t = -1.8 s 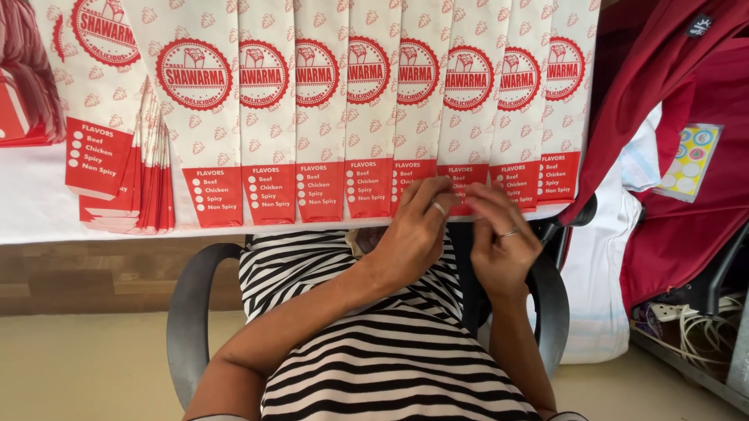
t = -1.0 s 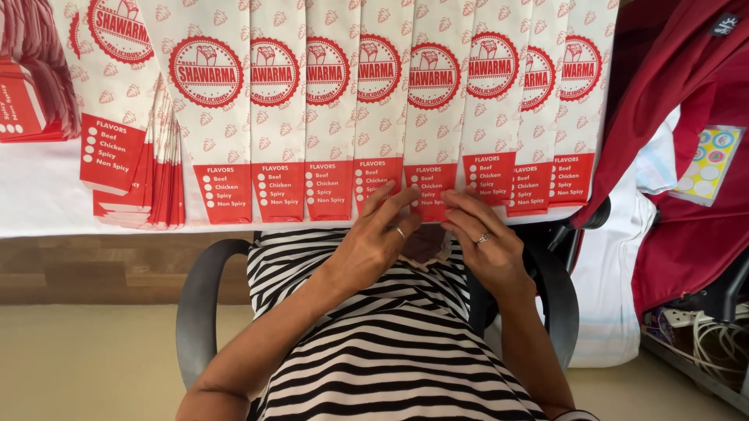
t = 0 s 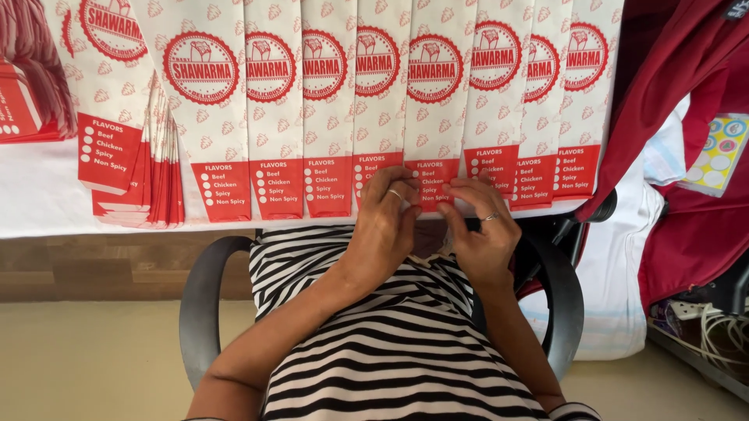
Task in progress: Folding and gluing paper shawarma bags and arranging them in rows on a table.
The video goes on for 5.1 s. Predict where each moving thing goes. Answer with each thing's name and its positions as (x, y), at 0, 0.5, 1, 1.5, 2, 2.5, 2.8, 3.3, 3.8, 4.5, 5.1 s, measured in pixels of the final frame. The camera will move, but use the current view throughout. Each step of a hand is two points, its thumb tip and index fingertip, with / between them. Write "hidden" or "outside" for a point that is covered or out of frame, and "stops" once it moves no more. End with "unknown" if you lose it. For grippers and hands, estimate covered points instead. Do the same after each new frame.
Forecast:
left hand: (414, 206)/(414, 204) (426, 203)/(416, 196) (414, 204)/(418, 197) (410, 211)/(419, 200) (365, 217)/(364, 205) (362, 216)/(361, 211) (368, 208)/(363, 211) (360, 207)/(362, 204) (366, 207)/(363, 198) (333, 220)/(329, 206) (326, 221)/(323, 211)
right hand: (439, 198)/(449, 186) (444, 196)/(444, 188) (442, 197)/(447, 186) (449, 198)/(446, 186) (385, 217)/(382, 203) (395, 214)/(391, 210) (387, 203)/(393, 206) (392, 198)/(391, 192) (390, 199)/(393, 191) (382, 209)/(379, 195) (346, 221)/(345, 206)

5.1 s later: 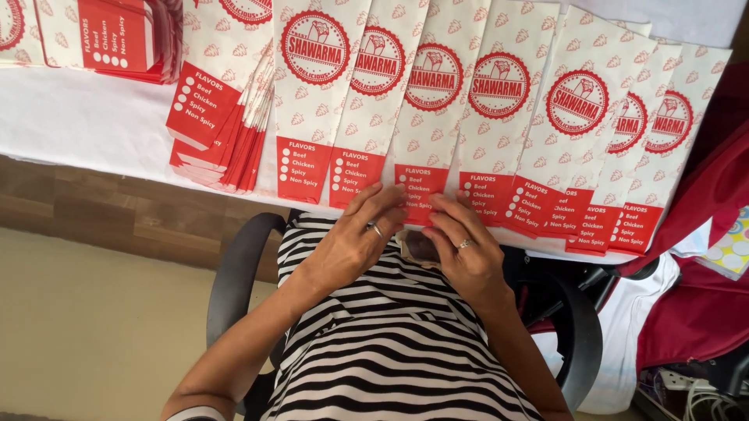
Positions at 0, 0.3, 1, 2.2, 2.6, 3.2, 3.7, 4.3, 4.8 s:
red and white shawarma paper bag: (429, 106) (437, 108) (437, 108) (437, 107) (451, 108) stops
left hand: (404, 222)/(404, 212) (400, 228)/(405, 224) (409, 214)/(401, 216) (401, 211)/(408, 205) (345, 213)/(343, 205) (337, 217)/(339, 215) (340, 204)/(336, 203) (342, 204)/(339, 197) (347, 202)/(338, 189)
right hand: (422, 226)/(427, 212) (431, 230)/(433, 224) (430, 216)/(440, 224) (433, 214)/(440, 210) (432, 217)/(429, 208) (368, 222)/(368, 213) (370, 211)/(378, 213) (366, 202)/(376, 194) (373, 208)/(375, 199)

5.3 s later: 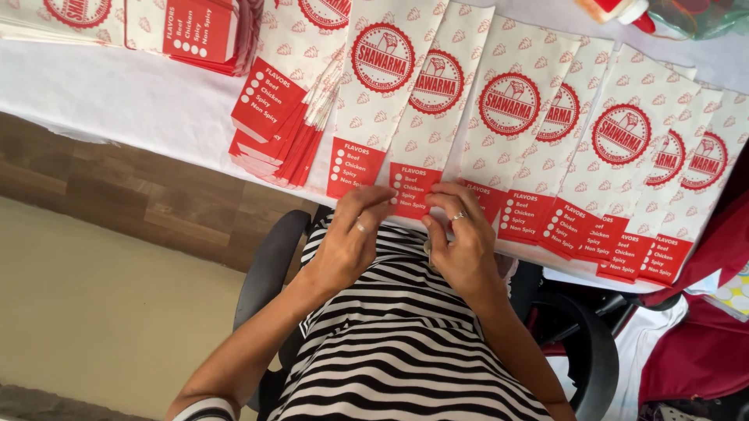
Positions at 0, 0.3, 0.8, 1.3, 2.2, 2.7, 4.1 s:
red and white shawarma paper bag: (377, 80) (377, 80) (389, 90) (389, 90) (388, 90) (389, 90) (404, 93)
red and white shawarma paper bag: (434, 104) (436, 106) (439, 105) (439, 105) (439, 105) (439, 105) (448, 114)
red and white shawarma paper bag: (696, 180) (696, 180) (696, 180) (696, 180) (696, 180) (696, 180) (708, 190)
left hand: (386, 215)/(396, 211) (332, 204)/(333, 192) (340, 205)/(342, 202) (349, 195)/(343, 194) (346, 191)/(335, 182) (339, 188)/(337, 184) (431, 174)/(405, 110)
right hand: (422, 213)/(426, 203) (365, 214)/(364, 200) (367, 213)/(369, 208) (370, 200)/(376, 206) (375, 197)/(369, 190) (378, 199)/(372, 192) (624, 210)/(701, 191)

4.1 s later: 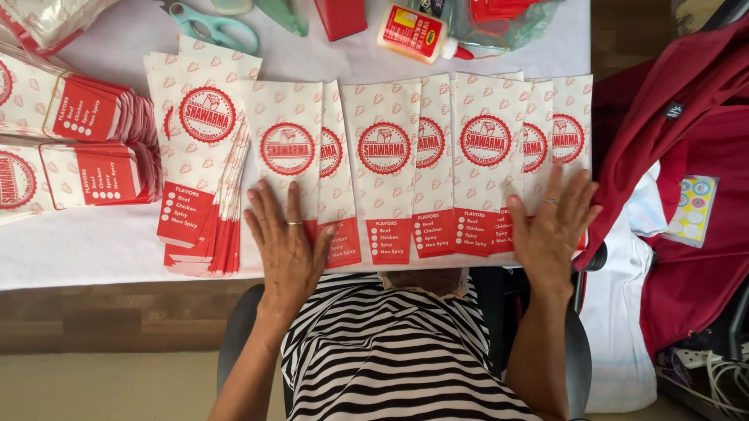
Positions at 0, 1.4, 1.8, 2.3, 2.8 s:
red and white shawarma paper bag: (289, 170) (394, 150) (384, 144) (389, 145) (395, 148)
left hand: (336, 225)/(293, 183) (367, 192)/(339, 166) (352, 207)/(324, 172) (395, 234)/(377, 199) (405, 229)/(384, 194)
right hand: (510, 200)/(558, 166) (443, 202)/(468, 163) (464, 199)/(483, 167) (448, 235)/(464, 193) (449, 212)/(469, 176)

